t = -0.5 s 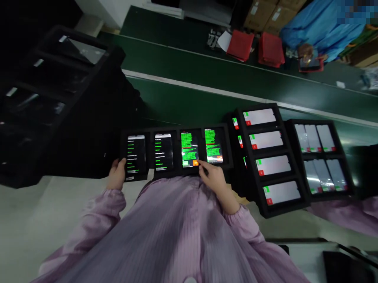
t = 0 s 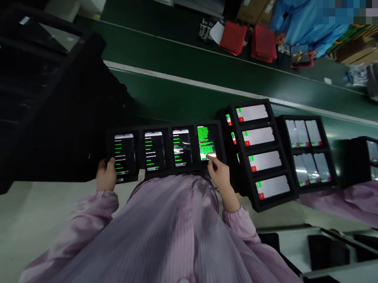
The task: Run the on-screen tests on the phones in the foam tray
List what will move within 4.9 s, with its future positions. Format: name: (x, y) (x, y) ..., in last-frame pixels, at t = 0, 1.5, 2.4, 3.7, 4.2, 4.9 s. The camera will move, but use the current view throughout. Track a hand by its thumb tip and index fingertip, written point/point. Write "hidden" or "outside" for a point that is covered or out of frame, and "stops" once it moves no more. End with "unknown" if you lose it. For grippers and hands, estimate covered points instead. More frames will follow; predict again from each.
black foam tray of four phones with tape tag: (167, 149) (167, 149) (167, 149) (290, 158) stops
right hand: (208, 161)/(204, 155) (163, 171)/(158, 168) (222, 148)/(221, 150) (304, 215)/(296, 214) (159, 160)/(159, 158) (158, 157)/(163, 157)

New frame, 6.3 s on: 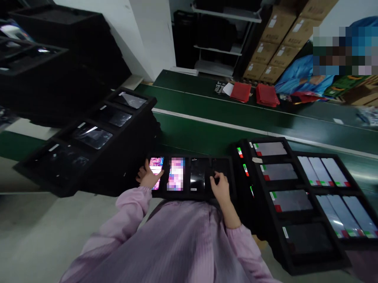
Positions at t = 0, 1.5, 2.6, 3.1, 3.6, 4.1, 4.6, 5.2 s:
right hand: (210, 177)/(213, 178) (218, 184)/(215, 182) (174, 187)/(174, 184) (217, 187)/(213, 185) (222, 192)/(218, 189) (221, 189)/(218, 185) (195, 194)/(192, 191) (174, 196)/(173, 194)

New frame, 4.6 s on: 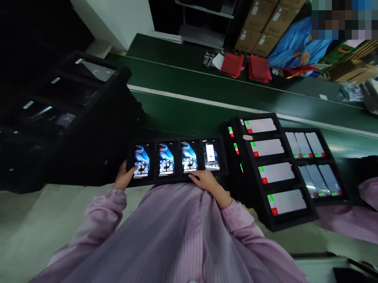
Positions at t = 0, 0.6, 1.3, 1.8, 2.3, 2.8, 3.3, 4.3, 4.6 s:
left hand: (134, 164)/(130, 158) (137, 174)/(129, 161) (142, 170)/(129, 159) (138, 168)/(130, 160) (137, 167)/(129, 159) stops
right hand: (187, 175)/(183, 173) (165, 179)/(164, 178) (179, 164)/(176, 159) (191, 161)/(189, 157) (186, 163)/(182, 157) (190, 162)/(188, 158) (190, 161)/(189, 157) (211, 158)/(209, 155) (214, 158)/(212, 155)

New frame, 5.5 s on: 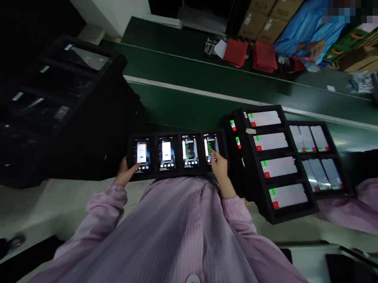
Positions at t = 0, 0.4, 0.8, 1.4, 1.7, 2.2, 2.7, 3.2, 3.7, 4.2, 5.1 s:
left hand: (136, 161)/(129, 153) (137, 160)/(130, 153) (132, 150)/(129, 150) (131, 151)/(129, 150) (132, 151)/(129, 151) (132, 151)/(129, 150) (144, 155)/(130, 149) (141, 154)/(130, 148) (140, 154)/(130, 148) (136, 152)/(130, 148) (132, 148)/(129, 149)
right hand: (212, 153)/(208, 149) (192, 155)/(189, 150) (166, 160)/(163, 156) (165, 157)/(164, 155) (166, 155)/(165, 153) (159, 159)/(158, 159) (167, 154)/(163, 152) (170, 152)/(167, 154) (170, 152)/(167, 154) (169, 153)/(166, 153) (170, 149)/(166, 146)

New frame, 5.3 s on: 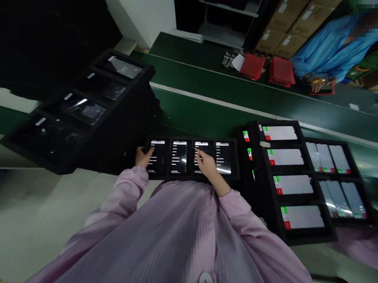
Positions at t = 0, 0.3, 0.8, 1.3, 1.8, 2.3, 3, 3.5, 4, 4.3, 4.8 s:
left hand: (150, 147)/(145, 148) (147, 147)/(144, 148) (147, 147)/(144, 148) (145, 152)/(145, 148) (148, 150)/(145, 149) (148, 150)/(145, 149) (147, 150)/(145, 150) (148, 149)/(145, 150) (147, 164)/(143, 159) (147, 165)/(143, 158) (149, 168)/(144, 158)
right hand: (195, 155)/(191, 150) (203, 155)/(199, 153) (218, 156)/(215, 155) (186, 160)/(182, 156) (184, 158)/(181, 154) (185, 157)/(181, 153) (205, 158)/(202, 153) (220, 159)/(217, 157) (220, 178)/(216, 176) (219, 175)/(215, 171) (189, 174)/(185, 169)

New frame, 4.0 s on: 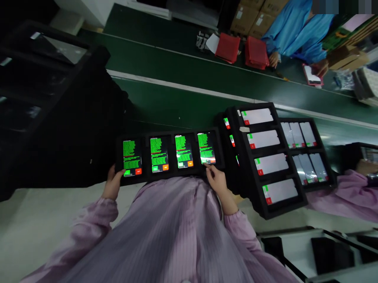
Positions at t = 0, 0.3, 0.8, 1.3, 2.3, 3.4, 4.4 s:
right hand: (205, 168)/(201, 167) (204, 166)/(200, 162) (173, 170)/(168, 165) (165, 172)/(161, 169) (179, 169)/(174, 166) (188, 169)/(183, 163) (204, 156)/(204, 151)

